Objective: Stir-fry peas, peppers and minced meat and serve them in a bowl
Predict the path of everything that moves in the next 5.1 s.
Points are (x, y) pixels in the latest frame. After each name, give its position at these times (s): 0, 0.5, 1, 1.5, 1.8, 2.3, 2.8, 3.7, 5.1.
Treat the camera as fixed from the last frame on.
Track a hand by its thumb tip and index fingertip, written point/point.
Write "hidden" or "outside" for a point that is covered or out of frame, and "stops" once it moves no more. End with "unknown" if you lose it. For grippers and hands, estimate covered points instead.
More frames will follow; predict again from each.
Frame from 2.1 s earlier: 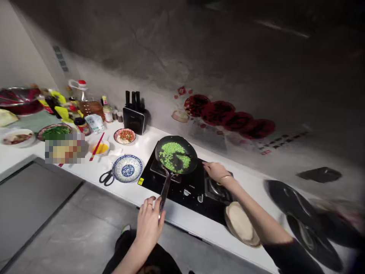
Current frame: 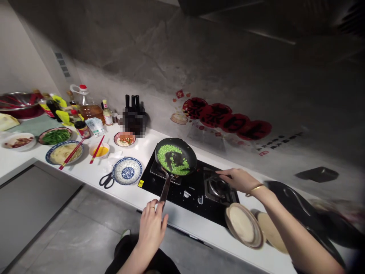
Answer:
black spatula: (206, 170) (183, 157) (201, 170) (184, 158) (180, 158) (204, 172) (189, 156) (183, 156) (205, 171)
right hand: (221, 175)/(214, 173) (190, 162)/(187, 159) (214, 175)/(207, 172) (192, 166)/(191, 162) (187, 165)/(184, 161) (217, 177)/(211, 176) (197, 163)/(195, 159) (189, 163)/(187, 159) (220, 174)/(215, 173)

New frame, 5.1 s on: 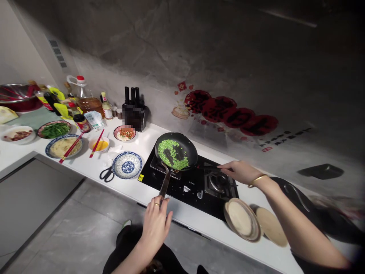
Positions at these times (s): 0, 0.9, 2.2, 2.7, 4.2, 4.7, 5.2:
black spatula: (206, 166) (201, 172) (184, 148) (201, 167) hidden (130, 134) (125, 125)
left hand: (168, 210)/(169, 200) (166, 211)/(168, 202) (163, 212)/(164, 201) (164, 210)/(166, 200) (122, 172)/(127, 172) (95, 124)/(95, 124) (103, 122)/(103, 123)
right hand: (222, 169)/(216, 169) (214, 173)/(208, 172) (191, 154)/(189, 150) (214, 170)/(208, 169) unknown

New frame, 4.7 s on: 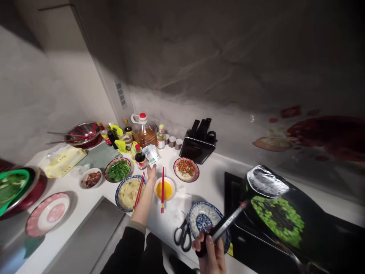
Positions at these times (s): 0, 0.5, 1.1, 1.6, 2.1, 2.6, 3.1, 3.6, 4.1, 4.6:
black spatula: (238, 210) (207, 178) (257, 206) outside outside outside outside outside outside (318, 251)
white and teal seasoning bag: (151, 155) (154, 154) (182, 155) (291, 178) (294, 180) (287, 177) (282, 188) (284, 171) (277, 171) (226, 163)
left hand: (154, 164)/(153, 163) (157, 156)/(156, 157) (174, 158)/(175, 160) (273, 175)/(259, 173) (288, 177)/(270, 171) (286, 178)/(268, 173) (284, 189)/(270, 184) (286, 171)/(271, 166) (279, 170)/(272, 171) (222, 163)/(222, 161)
right hand: (210, 236)/(207, 231) (182, 205)/(183, 202) (217, 229)/(215, 226) outside outside outside outside outside outside outside

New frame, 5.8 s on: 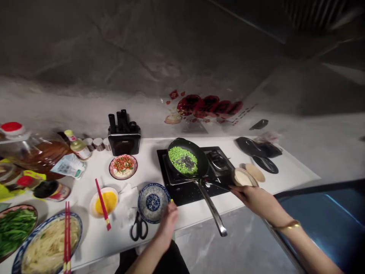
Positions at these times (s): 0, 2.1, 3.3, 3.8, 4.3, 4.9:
black spatula: (220, 183) (234, 166) (211, 158) (223, 174) (223, 160) (207, 166)
left hand: (175, 208)/(174, 202) (224, 216)/(222, 217) (224, 216)/(222, 217) (224, 216)/(222, 218) (224, 219)/(223, 223) (224, 219)/(222, 222)
right hand: (232, 191)/(230, 191) (244, 165)/(242, 168) (220, 163)/(214, 160) (237, 172)/(229, 171) (236, 161)/(230, 161) (220, 168)/(213, 166)

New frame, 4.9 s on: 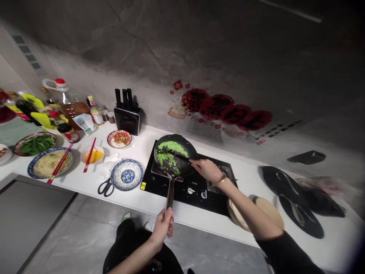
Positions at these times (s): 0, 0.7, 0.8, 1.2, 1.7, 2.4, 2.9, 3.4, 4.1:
black spatula: (182, 158) (188, 154) (194, 154) (198, 164) (190, 164) (186, 154) (198, 165) (188, 159) (197, 164)
right hand: (194, 164)/(190, 161) (197, 164)/(195, 160) (202, 163)/(200, 160) (211, 168)/(206, 166) (202, 169)/(197, 166) (194, 163)/(192, 159) (211, 171)/(207, 169) (200, 169)/(196, 164) (208, 172)/(204, 169)

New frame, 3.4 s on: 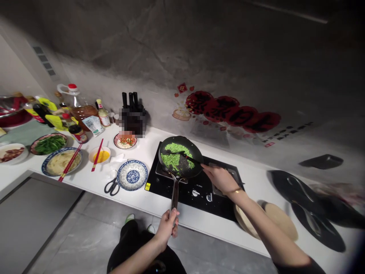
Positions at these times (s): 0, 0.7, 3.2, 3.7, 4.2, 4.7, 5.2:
black spatula: (193, 160) (201, 165) (190, 162) (200, 166) (198, 177) (190, 166) (186, 156)
pink dish of chopped peppers and garlic: (125, 140) (125, 140) (174, 135) (156, 133) (141, 132) (131, 136) (162, 136)
left hand: (176, 207)/(178, 214) (176, 208)/(178, 214) (167, 142)/(166, 136) unknown
right hand: (204, 170)/(200, 165) (213, 173)/(209, 170) (204, 197)/(203, 184) (211, 199)/(216, 190) (217, 190)/(217, 190) (202, 175)/(202, 177) (193, 192)/(198, 180)

